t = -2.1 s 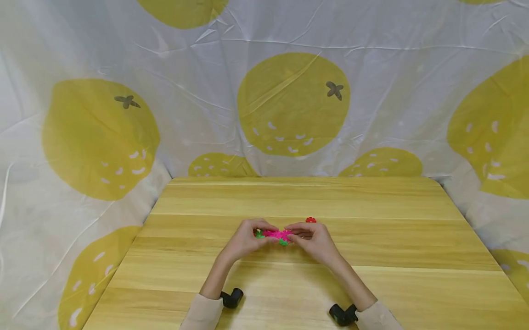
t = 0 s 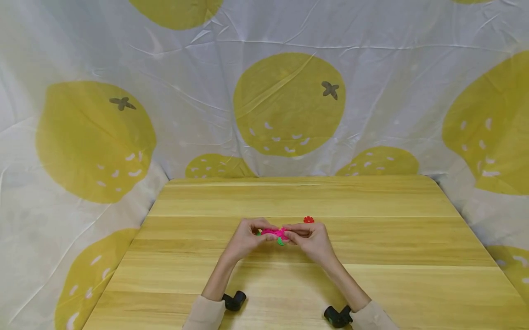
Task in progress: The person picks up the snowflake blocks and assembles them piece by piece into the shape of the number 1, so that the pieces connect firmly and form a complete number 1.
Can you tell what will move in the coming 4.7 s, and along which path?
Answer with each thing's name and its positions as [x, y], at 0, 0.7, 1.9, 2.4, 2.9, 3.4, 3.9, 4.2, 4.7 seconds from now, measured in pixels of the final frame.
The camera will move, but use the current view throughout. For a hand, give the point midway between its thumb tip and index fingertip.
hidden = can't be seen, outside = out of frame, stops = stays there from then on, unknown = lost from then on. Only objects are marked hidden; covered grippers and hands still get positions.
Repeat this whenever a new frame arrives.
pink snowflake block: [283, 234] [286, 235] [284, 234] [282, 233] [273, 231] stops
right hand: [279, 233] [280, 231] [281, 231] [282, 230] [296, 224] [291, 232] [279, 238] [277, 239] [283, 241]

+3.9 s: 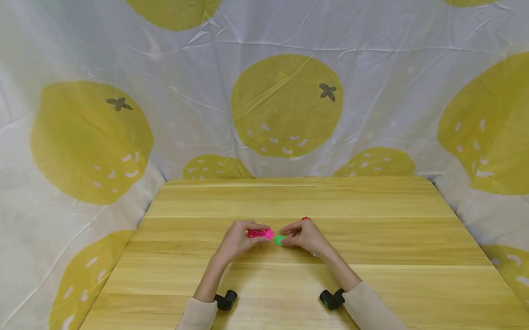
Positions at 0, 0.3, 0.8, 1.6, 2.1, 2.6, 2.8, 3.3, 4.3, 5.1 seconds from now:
multicolored chain of snowflake blocks: [255, 234] [254, 233] [254, 235] [259, 232] [261, 232] [263, 231] [263, 232] [265, 231] [269, 233] [273, 231]
pink snowflake block: [269, 235] [268, 234] [269, 235] [274, 232] [277, 232] [278, 232] [278, 232] [277, 233] [279, 234] [282, 231]
green snowflake block: [279, 240] [280, 240] [282, 241] [291, 231] stops
left hand: [263, 236] [263, 235] [264, 237] [268, 235] [272, 235] [274, 235] [274, 235] [276, 236] [276, 236] [285, 232]
right hand: [276, 239] [275, 240] [280, 242] [288, 233] [287, 230] [284, 231] [284, 231] [282, 233] [284, 230] [288, 229]

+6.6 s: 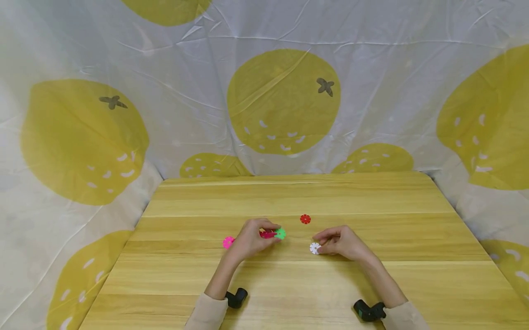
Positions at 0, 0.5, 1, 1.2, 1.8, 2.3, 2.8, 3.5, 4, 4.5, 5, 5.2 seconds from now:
white snowflake block: [315, 247] [316, 248] [318, 248] [320, 247] [307, 233] [298, 232] [297, 232] [293, 234] [291, 234] [291, 234] [289, 231] [286, 229]
right hand: [312, 247] [311, 250] [312, 250] [314, 246] [302, 233] [293, 232] [291, 232] [290, 233] [288, 233] [288, 230] [288, 226] [293, 224]

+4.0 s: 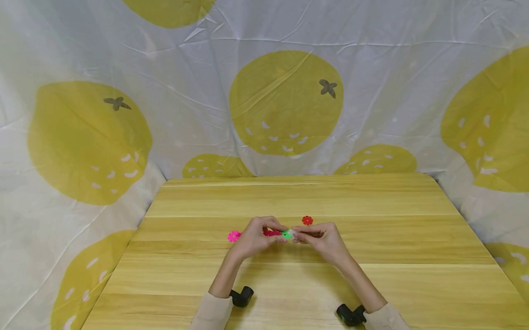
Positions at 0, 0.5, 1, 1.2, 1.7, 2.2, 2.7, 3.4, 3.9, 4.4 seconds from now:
green snowflake block: [286, 235] [284, 236] [282, 233] [279, 231] [274, 230] [272, 231] [271, 228] [274, 229] stops
white snowflake block: [293, 235] [292, 234] [291, 232] [288, 230] [283, 229] [281, 231] [281, 227] [283, 229] [285, 231] [286, 232]
red snowflake block: [307, 220] [307, 220] [307, 220] [307, 220] [307, 220] [306, 222] [309, 233] [299, 230] [296, 230] [294, 232]
right hand: [290, 234] [289, 231] [289, 227] [295, 225] [304, 219] [302, 224] [301, 233] [294, 230] [291, 230] [290, 232]

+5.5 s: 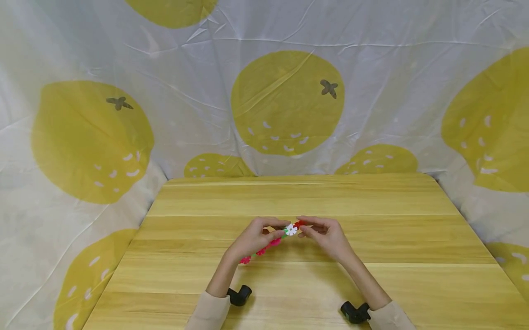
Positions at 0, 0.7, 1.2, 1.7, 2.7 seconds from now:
multicolored chain of snowflake blocks: [272, 244] [282, 253] [284, 253] [289, 254] [292, 255]
pink snowflake block: [278, 240] [286, 241] [287, 239] [290, 241] [292, 241]
red snowflake block: [298, 224] [293, 212] [290, 211] [291, 214] [292, 217]
left hand: [283, 230] [286, 220] stops
right hand: [295, 224] [286, 239] [284, 238] [287, 239] [290, 240]

